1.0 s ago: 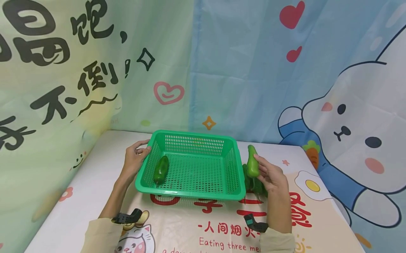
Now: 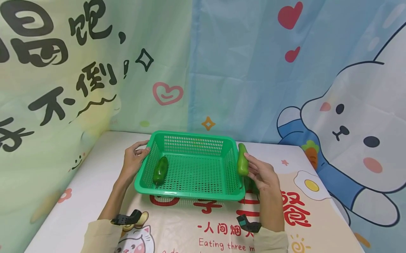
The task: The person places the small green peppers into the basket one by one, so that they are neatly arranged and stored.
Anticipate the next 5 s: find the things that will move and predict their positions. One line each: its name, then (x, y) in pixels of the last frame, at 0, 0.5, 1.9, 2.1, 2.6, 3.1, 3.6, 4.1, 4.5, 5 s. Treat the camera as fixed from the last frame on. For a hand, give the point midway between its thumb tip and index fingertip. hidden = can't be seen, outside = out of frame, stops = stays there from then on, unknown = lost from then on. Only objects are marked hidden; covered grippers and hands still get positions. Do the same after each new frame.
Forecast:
light green pepper: (242, 161) (239, 160) (225, 158) (222, 158) (215, 158) (209, 159) (200, 160) (191, 162) (183, 164) (178, 163)
right hand: (249, 154) (246, 154) (231, 152) (230, 152) (223, 152) (217, 153) (209, 153) (199, 155) (191, 157) (187, 156)

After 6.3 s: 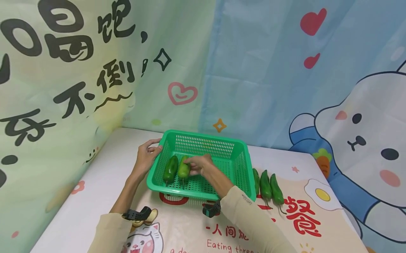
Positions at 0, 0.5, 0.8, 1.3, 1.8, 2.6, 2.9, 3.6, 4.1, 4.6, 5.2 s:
right hand: (194, 160) (193, 162) (191, 164) (193, 166) (202, 167) (216, 163) (224, 159) (243, 158) (262, 158) (278, 165) (290, 171)

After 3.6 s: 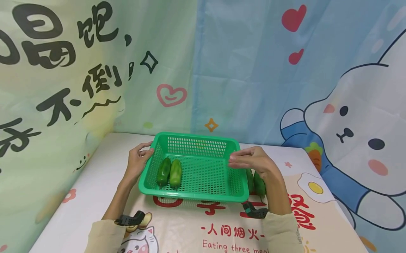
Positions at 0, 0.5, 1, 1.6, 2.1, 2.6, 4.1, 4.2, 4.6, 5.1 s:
right hand: (235, 156) (254, 155) (270, 161) (282, 166) (283, 175) (281, 179) (276, 182) (277, 182) (279, 180) (279, 174)

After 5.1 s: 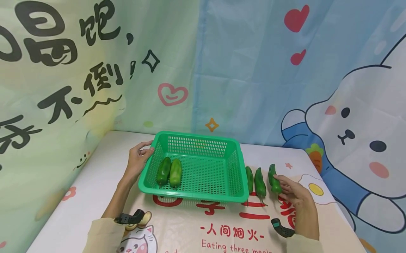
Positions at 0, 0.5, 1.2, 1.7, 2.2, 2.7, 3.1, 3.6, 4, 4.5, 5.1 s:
dark green pepper: (274, 181) (273, 180) (271, 177) (269, 175) (267, 172) (261, 169) (256, 166) (248, 164) (241, 161) (233, 160) (226, 160)
right hand: (279, 175) (277, 174) (276, 172) (274, 169) (272, 167) (266, 165) (261, 162) (254, 160) (246, 158) (238, 157) (231, 157)

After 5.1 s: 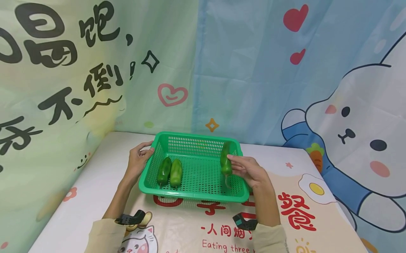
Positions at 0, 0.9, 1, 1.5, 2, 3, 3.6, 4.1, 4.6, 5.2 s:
dark green pepper: (226, 160) (213, 161) (211, 161) (203, 163) (198, 163) (188, 169) (187, 172) stops
right hand: (231, 157) (219, 158) (217, 158) (209, 160) (203, 161) (196, 167) (193, 169) (193, 170) (193, 168) (196, 169)

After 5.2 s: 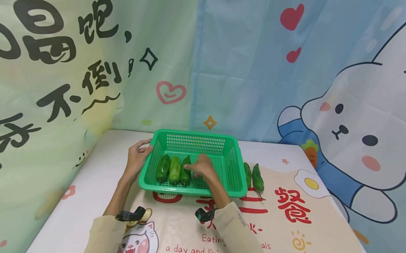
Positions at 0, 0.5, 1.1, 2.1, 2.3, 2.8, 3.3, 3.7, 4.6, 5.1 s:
right hand: (195, 165) (205, 162) (230, 158) (268, 164) (271, 167) (272, 175) (268, 176) (264, 177) (267, 175) (267, 173)

